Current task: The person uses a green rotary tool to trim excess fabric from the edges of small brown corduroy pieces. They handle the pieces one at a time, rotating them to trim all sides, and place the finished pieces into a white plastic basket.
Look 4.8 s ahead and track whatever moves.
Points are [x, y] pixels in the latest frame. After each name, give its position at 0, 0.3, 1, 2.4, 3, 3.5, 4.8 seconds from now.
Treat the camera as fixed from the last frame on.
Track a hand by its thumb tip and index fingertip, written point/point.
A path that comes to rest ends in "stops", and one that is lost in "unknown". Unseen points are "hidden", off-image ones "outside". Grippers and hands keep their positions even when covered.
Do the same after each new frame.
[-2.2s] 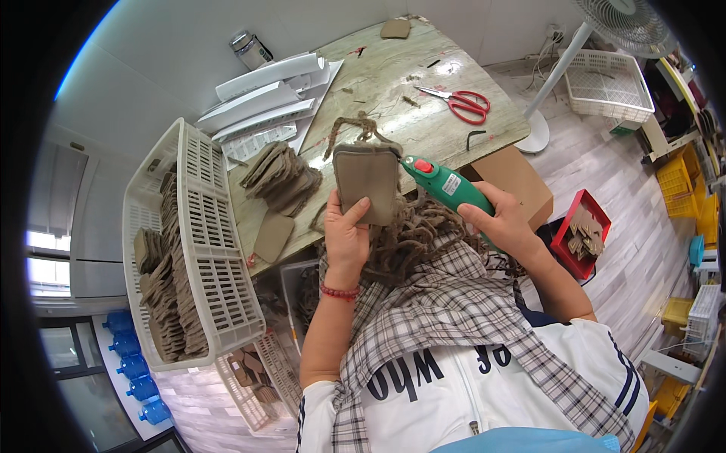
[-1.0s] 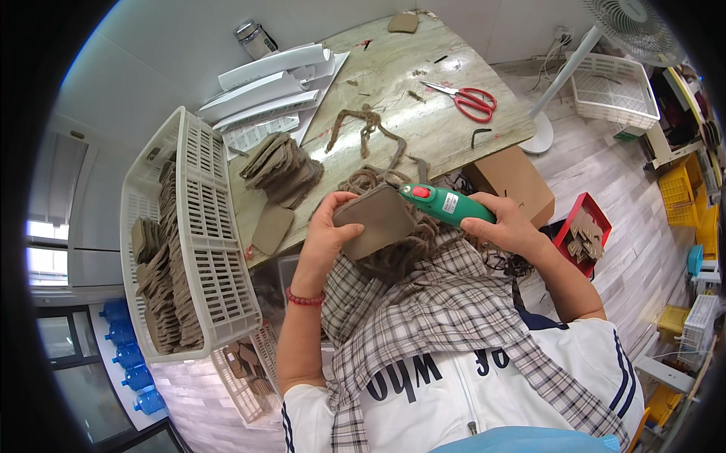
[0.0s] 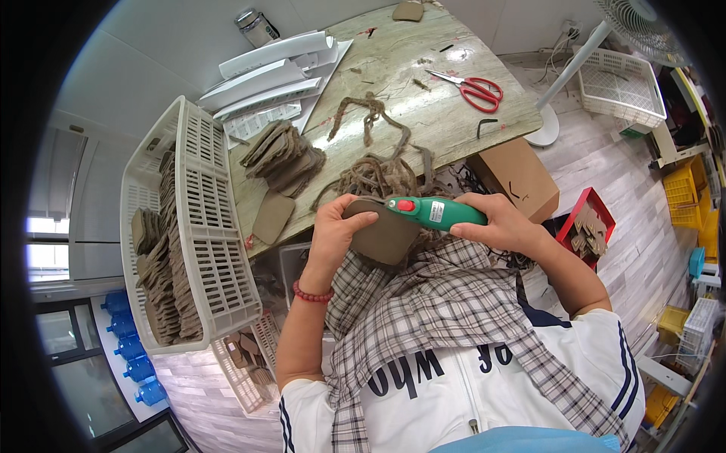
green rotary cutting tool: [438, 213] [422, 207] [443, 192] [432, 182] [440, 173] [460, 177] [455, 205]
brown corduroy piece: [382, 232] [383, 244] [268, 216] stops
brown corduroy piece: hidden hidden [265, 143] [324, 146] [361, 154] [375, 179] [367, 218]
left hand: [374, 215]/[373, 208] [366, 227]/[367, 210] [245, 152]/[237, 162] [335, 156]/[320, 142] [376, 167]/[367, 149] [384, 193]/[382, 170] [358, 215]/[356, 199]
right hand: [455, 233]/[453, 210] [442, 225]/[440, 206] [460, 212]/[461, 204] [443, 209]/[447, 192] [449, 201]/[454, 183] [473, 203]/[474, 187] [473, 223]/[469, 214]

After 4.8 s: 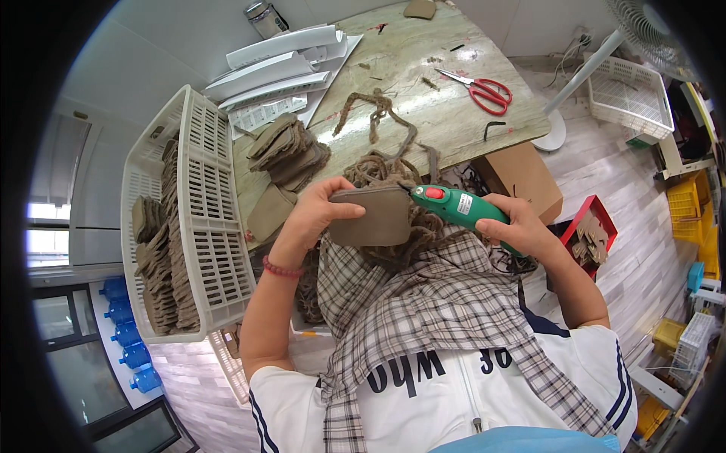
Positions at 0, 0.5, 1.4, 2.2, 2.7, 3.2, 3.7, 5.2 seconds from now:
green rotary cutting tool: [459, 207] [451, 214] [437, 195] [445, 189] [428, 169] [436, 175] [437, 164] [444, 195]
brown corduroy piece: [370, 216] [363, 217] [296, 222] [263, 210] stops
brown corduroy piece: [272, 137] [272, 137] [272, 137] [277, 134] [298, 126] [339, 128] [364, 144] [367, 213]
left hand: [360, 213]/[359, 197] [356, 202]/[353, 196] [286, 212]/[287, 203] [269, 139]/[257, 131] [308, 135]/[293, 127] [357, 140]/[337, 127] [383, 158]/[368, 141] [355, 224]/[359, 196]
right hand: [477, 227]/[473, 217] [470, 235]/[468, 214] [449, 214]/[449, 205] [457, 207]/[458, 198] [436, 196]/[442, 180] [443, 201]/[450, 186] [445, 192]/[452, 176] [462, 216]/[460, 199]

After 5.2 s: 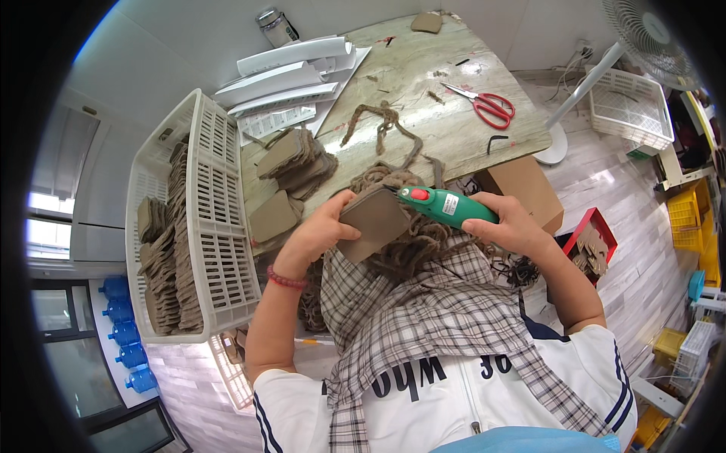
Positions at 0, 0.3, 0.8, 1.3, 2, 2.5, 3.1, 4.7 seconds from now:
green rotary cutting tool: [448, 206] [447, 212] [439, 218] [417, 221] [441, 205] [441, 203] [441, 191] [463, 203]
brown corduroy piece: [373, 222] [351, 213] [367, 225] [377, 248] [269, 217] stops
brown corduroy piece: [280, 154] [280, 154] [280, 154] [280, 154] [284, 153] [283, 159] [333, 138] [391, 202]
left hand: [361, 233]/[366, 205] [338, 203]/[335, 195] [359, 212]/[360, 204] [371, 237]/[375, 225] [269, 172]/[258, 156] [274, 172]/[260, 165] [353, 151]/[326, 138] [383, 222]/[386, 181]
right hand: [466, 227]/[464, 210] [465, 231]/[461, 217] [458, 237]/[455, 215] [437, 238]/[436, 221] [455, 222]/[456, 215] [454, 222]/[455, 214] [447, 217]/[451, 204] [475, 227]/[478, 203]

